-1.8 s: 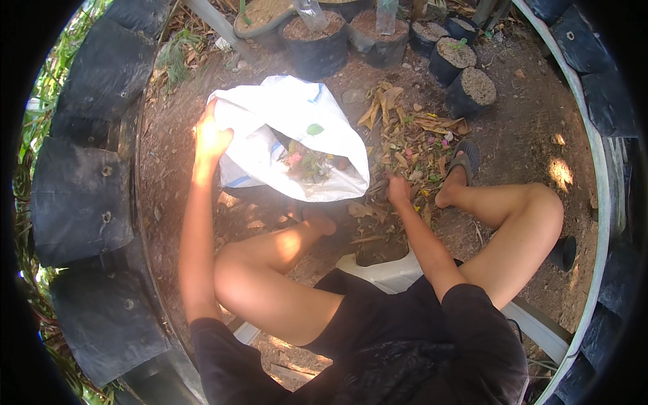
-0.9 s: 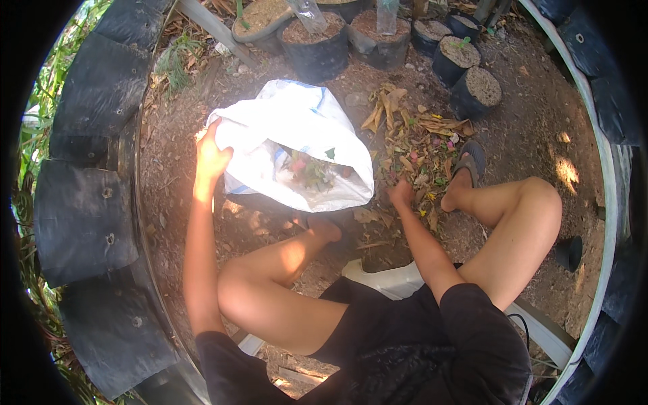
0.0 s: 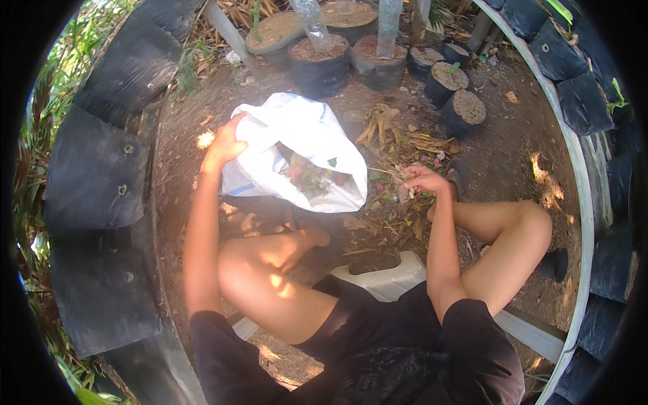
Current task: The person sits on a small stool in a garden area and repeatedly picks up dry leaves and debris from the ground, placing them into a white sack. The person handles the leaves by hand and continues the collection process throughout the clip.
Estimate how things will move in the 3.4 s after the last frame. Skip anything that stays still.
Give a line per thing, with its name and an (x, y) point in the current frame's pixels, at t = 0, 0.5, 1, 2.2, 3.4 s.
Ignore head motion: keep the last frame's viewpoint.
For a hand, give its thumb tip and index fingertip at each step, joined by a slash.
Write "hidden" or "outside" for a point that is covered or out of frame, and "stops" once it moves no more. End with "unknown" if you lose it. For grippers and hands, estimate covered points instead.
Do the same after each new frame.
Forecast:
left hand: (242, 142)/(245, 112) (247, 141)/(242, 105) (239, 144)/(231, 110) (245, 144)/(236, 109) (237, 147)/(218, 116)
right hand: (403, 185)/(400, 176) (345, 169)/(352, 147) (368, 216)/(387, 191) (370, 225)/(371, 218) (361, 172)/(370, 161)

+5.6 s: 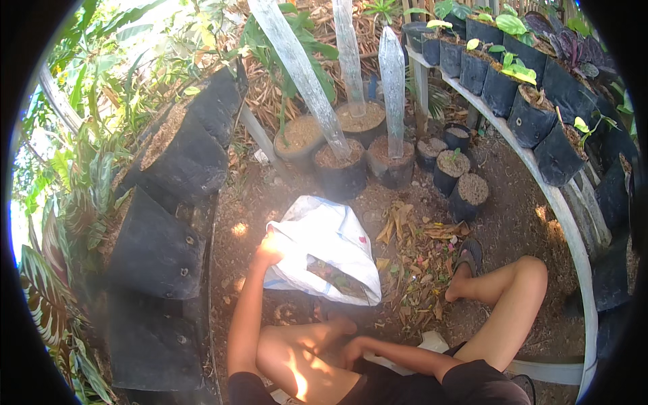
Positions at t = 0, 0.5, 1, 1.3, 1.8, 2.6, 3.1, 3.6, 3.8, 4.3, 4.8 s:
left hand: (284, 253)/(265, 225) (273, 258)/(260, 226) (277, 262)/(262, 231) (277, 260)/(263, 230) (280, 255)/(267, 223) (277, 265)/(266, 232) (278, 264)/(269, 230) (281, 265)/(272, 227) (281, 263)/(275, 226) (266, 248)/(267, 219) (270, 261)/(263, 234)
right hand: (344, 360)/(346, 361) (416, 277)/(422, 268) (406, 293)/(410, 286) (402, 296)/(405, 289) (401, 309)/(405, 297) (399, 311)/(409, 297) (408, 313)/(413, 306) (371, 278)/(373, 278) (379, 292)/(385, 286) (365, 241)/(363, 245) (397, 303)/(398, 292)

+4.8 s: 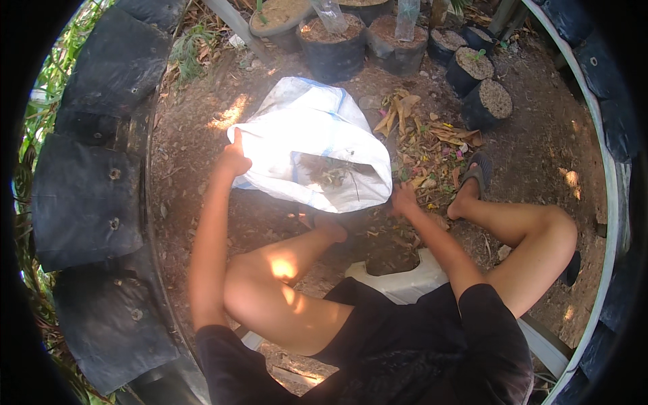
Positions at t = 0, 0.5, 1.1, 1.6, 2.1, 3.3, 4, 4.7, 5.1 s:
white woven sack: (312, 147) (310, 146) (311, 148) (308, 146) (299, 150) (301, 150) (307, 148) (313, 148) (306, 152)
handful of yellow-green leaves and stems: hidden (429, 199) (347, 164) hidden hidden hidden hidden hidden hidden
narrow yellow leaf with stems: hidden hidden hidden hidden hidden hidden hidden (401, 193) (390, 182)
left hand: (243, 162)/(233, 128) (251, 157)/(245, 120) (249, 165)/(249, 121) (242, 162)/(228, 119) (230, 167)/(202, 143) (233, 170)/(209, 143) (239, 160)/(221, 128) (262, 162)/(244, 114) (270, 164)/(265, 107)
right hand: (392, 208)/(394, 195) (406, 205)/(407, 204) (366, 166)/(370, 147) (372, 182)/(380, 182) (387, 168)/(388, 158) (381, 171)/(381, 170) (391, 194)/(392, 192) (408, 205)/(414, 193) (408, 196)/(413, 183)

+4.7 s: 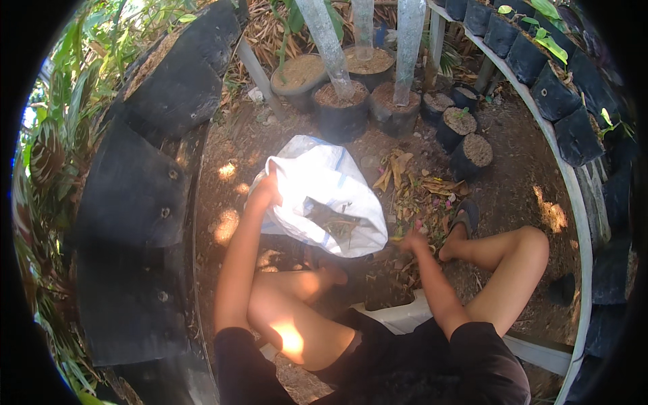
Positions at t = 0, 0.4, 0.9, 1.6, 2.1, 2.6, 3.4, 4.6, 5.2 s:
white woven sack: (323, 196) (317, 198) (326, 197) (323, 198) (320, 199) (323, 198) (305, 199) (315, 198) (315, 198)
narrow yellow leaf with stems: (397, 241) (387, 228) (378, 206) hidden hidden hidden hidden hidden hidden
long yellow dry leaf: hidden hidden hidden (407, 218) (410, 216) (355, 192) hidden hidden hidden
left hand: (279, 204)/(267, 161) (286, 206)/(286, 157) (276, 208)/(274, 161) (266, 210)/(257, 168) (261, 223)/(253, 182) (268, 216)/(258, 174) (231, 213)/(217, 180) (257, 209)/(239, 176) (247, 209)/(231, 181)
right hand: (403, 251)/(408, 241) (403, 238)/(407, 228) (386, 223)/(392, 216) (409, 235)/(417, 222) (405, 226)/(416, 213) (363, 205)/(367, 187) (365, 264)/(366, 258) (399, 265)/(400, 261) (405, 270)/(413, 257)

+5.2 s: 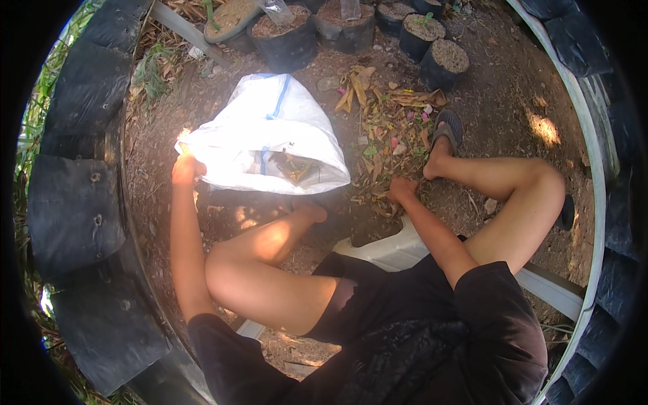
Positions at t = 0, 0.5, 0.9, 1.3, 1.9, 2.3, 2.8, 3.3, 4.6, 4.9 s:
white woven sack: (271, 137) (271, 139) (271, 137) (271, 138) (274, 137) (272, 137) (267, 139) (269, 139) (270, 138) (257, 138)
handful of brown dry leaves: (393, 199) (396, 190) (401, 193) (396, 189) (314, 158) (293, 153) (289, 165) (289, 165) hidden hidden
thin dry twig: hidden hidden hidden hidden hidden hidden hidden (365, 186) (328, 175) hidden
left hand: (203, 171)/(180, 149) (203, 170)/(195, 164) (206, 169)/(198, 165) (207, 172)/(199, 164) (218, 172)/(199, 131) (210, 173)/(187, 136) (203, 181)/(183, 148) (211, 174)/(204, 163) (216, 176)/(192, 142) (205, 156)/(175, 126)
right hand: (389, 195)/(396, 179) (382, 199)/(401, 178) (395, 204)/(399, 199) (395, 197)/(395, 198) (332, 170)/(331, 160) (315, 162)/(316, 132) (374, 181)/(374, 165) (378, 189)/(378, 184) (346, 178)/(354, 164) (326, 136)/(324, 135)

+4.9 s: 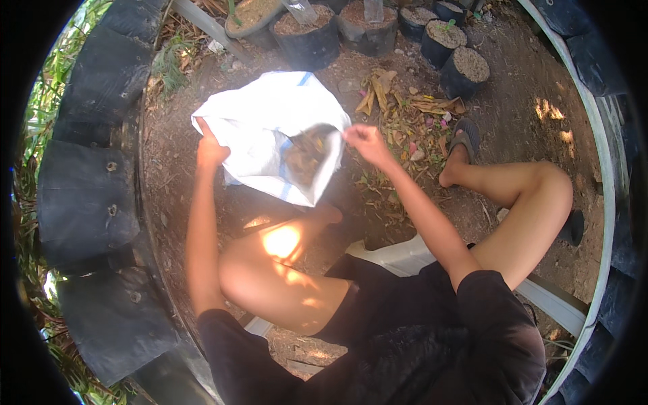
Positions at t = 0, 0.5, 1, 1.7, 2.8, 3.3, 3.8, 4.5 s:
white woven sack: (276, 136) (299, 136) (294, 136) (296, 138) (273, 138) (269, 142) (273, 140) (280, 138)
left hand: (223, 150)/(194, 118) (236, 159)/(233, 141) (233, 165)/(227, 141) (237, 171)/(225, 136) (214, 155)/(178, 140) (209, 176)/(198, 167) (211, 174)/(204, 167) (219, 169)/(212, 167)
right hand: (346, 138)/(345, 137) (396, 219)/(396, 190) (387, 224)/(388, 206) (385, 215)/(388, 216) (368, 199)/(366, 183) (372, 185)/(375, 175) (379, 184)/(379, 180) (373, 195)/(374, 189)

